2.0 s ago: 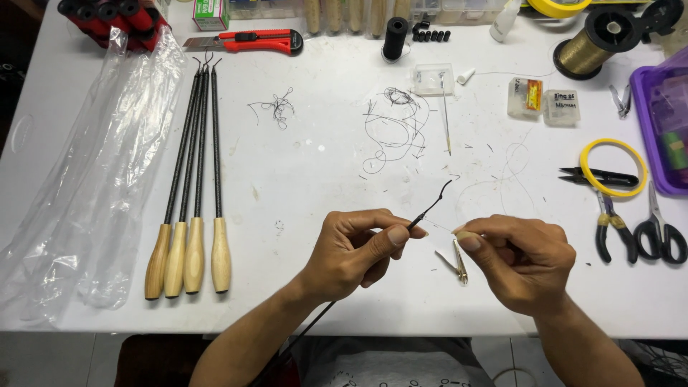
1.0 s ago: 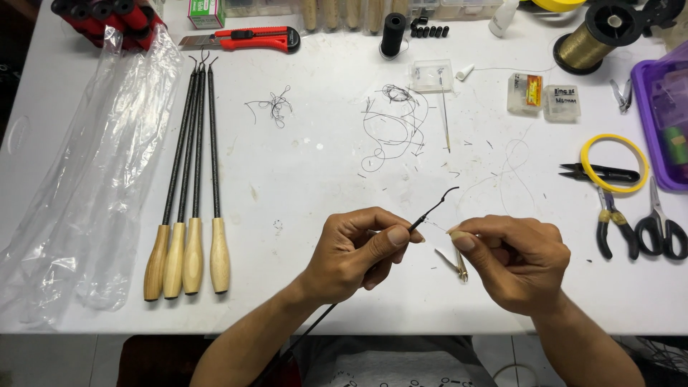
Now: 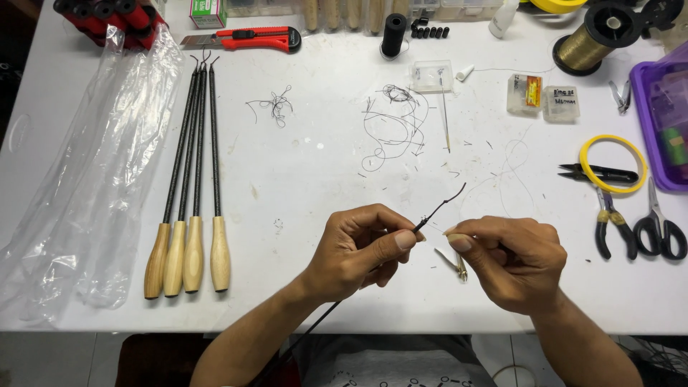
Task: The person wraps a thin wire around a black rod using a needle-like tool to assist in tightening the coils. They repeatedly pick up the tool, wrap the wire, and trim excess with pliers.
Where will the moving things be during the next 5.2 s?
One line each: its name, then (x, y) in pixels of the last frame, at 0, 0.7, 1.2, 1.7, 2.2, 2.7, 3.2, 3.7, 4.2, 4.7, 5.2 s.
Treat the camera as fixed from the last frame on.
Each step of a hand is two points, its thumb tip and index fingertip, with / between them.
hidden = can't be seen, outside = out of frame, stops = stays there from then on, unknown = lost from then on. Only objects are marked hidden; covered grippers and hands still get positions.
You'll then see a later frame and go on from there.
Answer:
black telescopic rod with string tip: (417, 228) (407, 231) (399, 222) stops
thin needle-like stick: (445, 113) (445, 113) (445, 113) (444, 95) (469, 92) (481, 77) (478, 79) (478, 78) (505, 89) (502, 275) (489, 272)
left hand: (407, 236)/(417, 240) (422, 240)/(426, 230) (412, 231)/(416, 225) stops
right hand: (458, 238)/(456, 235) (448, 237)/(443, 239) (456, 133)/(461, 127) (450, 106)/(452, 95) (460, 84)/(461, 69) (470, 68)/(455, 69) (466, 73)/(450, 75) (464, 72)/(447, 76) (494, 80)/(474, 82) (498, 268)/(474, 254) (482, 263)/(459, 251)

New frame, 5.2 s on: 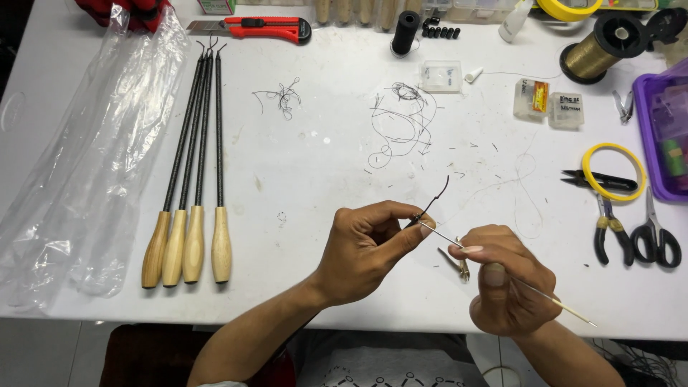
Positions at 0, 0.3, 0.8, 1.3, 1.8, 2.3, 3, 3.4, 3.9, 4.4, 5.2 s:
thin needle-like stick: (506, 273) (506, 278) (513, 287) (505, 123) (482, 119) (455, 114) stops
metal nail clipper: (459, 267) (459, 267) (459, 267) (459, 267) (459, 267) (459, 267) (459, 267) (459, 267) (459, 267) (458, 257) (486, 233)
thin gold wire: hidden hidden hidden hidden hidden hidden (435, 224) (434, 224) (433, 224) (481, 192) (479, 192)
left hand: (425, 228)/(429, 224) (426, 228)/(428, 224) (428, 228)/(429, 226) (426, 228)/(429, 226) (422, 229)/(427, 224) (425, 231)/(429, 223) (415, 223)/(425, 210) (418, 226)/(424, 204) (418, 223)/(427, 202) (417, 223)/(424, 207) (430, 237)/(431, 227)
right hand: (496, 264)/(472, 252) (494, 268)/(470, 258) (509, 288)/(484, 259) (464, 161)/(496, 111) (421, 135)/(446, 104) (504, 234)/(422, 192) (448, 226)/(441, 234) (447, 224)/(440, 232) (447, 225)/(438, 233) (452, 263)/(461, 244) (494, 250)/(484, 243)

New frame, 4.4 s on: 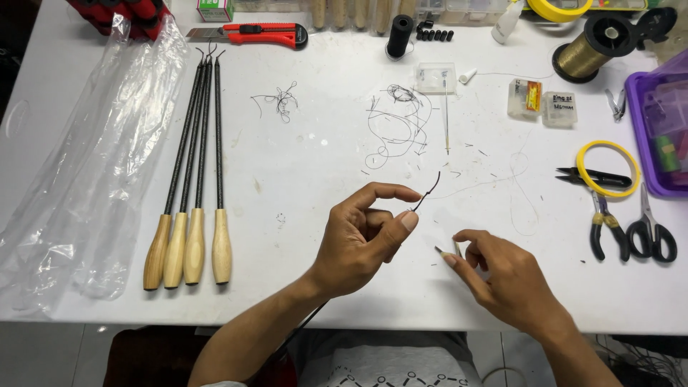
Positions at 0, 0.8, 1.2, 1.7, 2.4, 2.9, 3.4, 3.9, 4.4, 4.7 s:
black telescopic rod with string tip: (414, 209) (400, 227) (406, 225) (409, 228) (410, 229) (410, 229) (405, 227) (402, 227) stops
metal nail clipper: (455, 254) (480, 227) (464, 236) (452, 239) (449, 241) (450, 241) (498, 248) (464, 266) stops
thin gold wire: (473, 188) (472, 188) (471, 188) (471, 188) (472, 188) (473, 188) (475, 187) (471, 189) (441, 234) (466, 214)
left hand: (411, 219)/(419, 204) (426, 233)/(426, 224) (425, 235)/(435, 233) (426, 242)/(433, 239) (425, 243)/(435, 240) (426, 244)/(436, 241) (426, 241)/(434, 241) (423, 241)/(429, 237) (424, 231)/(433, 229) (415, 228)/(422, 205)
right hand: (449, 260)/(458, 242) (487, 245)/(478, 238) (468, 264)/(506, 235) (456, 265)/(491, 246) (455, 266)/(490, 250) (456, 265)/(489, 251) (505, 268)/(530, 217) (446, 242)/(457, 222) (455, 234)/(445, 241) (485, 220)/(474, 224)

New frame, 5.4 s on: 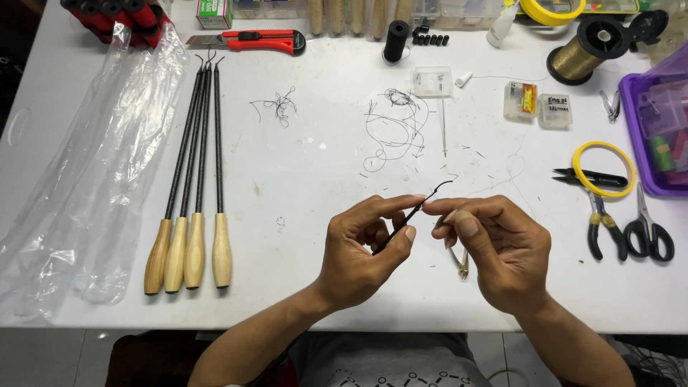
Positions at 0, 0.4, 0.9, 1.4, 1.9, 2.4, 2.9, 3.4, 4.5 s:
black telescopic rod with string tip: (396, 230) (397, 229) (406, 223) (391, 240) (378, 283) (402, 292) (408, 281) (385, 296) (396, 288)
left hand: (411, 231)/(420, 201) (411, 230)/(421, 200) (394, 220)/(406, 189) (368, 210)/(396, 185) (371, 227)/(399, 216) (333, 371)/(324, 331) (328, 359)/(328, 347) (369, 321)/(372, 290) (401, 285)/(410, 250)
right hand: (464, 220)/(453, 224) (461, 227)/(453, 231) (460, 220)/(451, 230) (440, 230)/(432, 241) (448, 236)/(439, 237) (508, 226)/(494, 226) (527, 209)/(517, 205) (430, 279)/(422, 276) (440, 267)/(435, 260)

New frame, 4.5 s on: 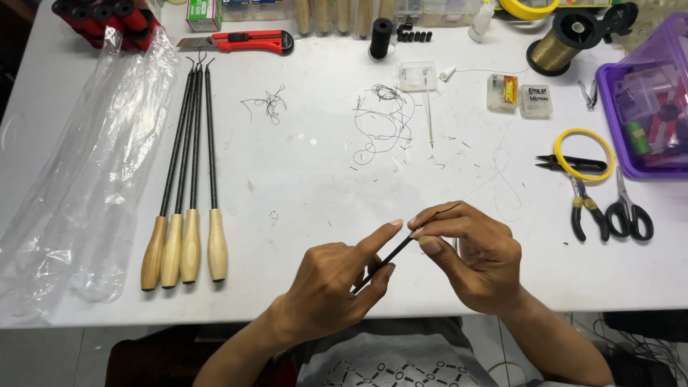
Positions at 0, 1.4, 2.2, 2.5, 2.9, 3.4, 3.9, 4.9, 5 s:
black telescopic rod with string tip: (383, 264) (404, 222) (405, 224) (406, 222) (402, 231) (399, 234) (388, 227) (382, 215) (382, 217)
thin needle-like stick: (429, 109) (429, 109) (429, 109) (429, 109) (429, 109) (429, 109) (429, 109) (429, 109) (425, 77)
thin gold wire: hidden (424, 234) (426, 234) (424, 236) (430, 232) (416, 236) (396, 246) (437, 204) (438, 203)
left hand: (388, 263)/(394, 227) (391, 240)/(397, 218) (393, 243)/(400, 218) (392, 240)/(400, 216) (394, 247)/(404, 218) (391, 249)/(400, 221) (394, 242)/(394, 210) (384, 232)/(386, 202) (384, 232)/(386, 202)
right hand: (424, 242)/(419, 236) (444, 245)/(438, 250) (446, 248)/(442, 249) (442, 252)/(440, 255) (449, 239)/(449, 243) (425, 243)/(421, 242) (391, 255)/(392, 260) (417, 106)/(422, 104) (427, 99)/(423, 92)

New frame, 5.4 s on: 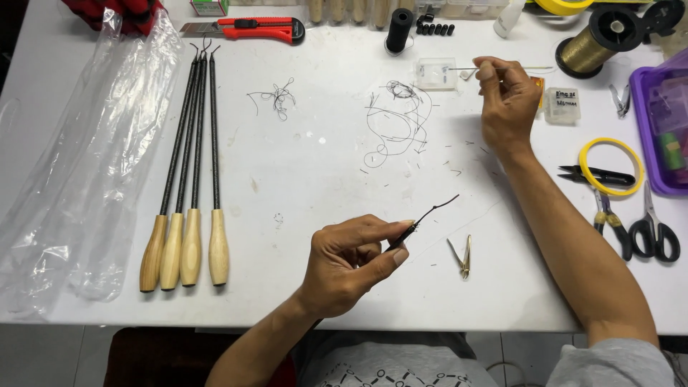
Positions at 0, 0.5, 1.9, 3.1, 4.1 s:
thin needle-like stick: (501, 69) (491, 71) (491, 71) (494, 71) (519, 320)
thin gold wire: (462, 227) (464, 222) (467, 222) (469, 221) (475, 202)
right hand: (485, 64)/(476, 67) (477, 65)/(462, 71) (472, 68)/(457, 74) (473, 68)/(458, 73) (511, 304)/(491, 287)

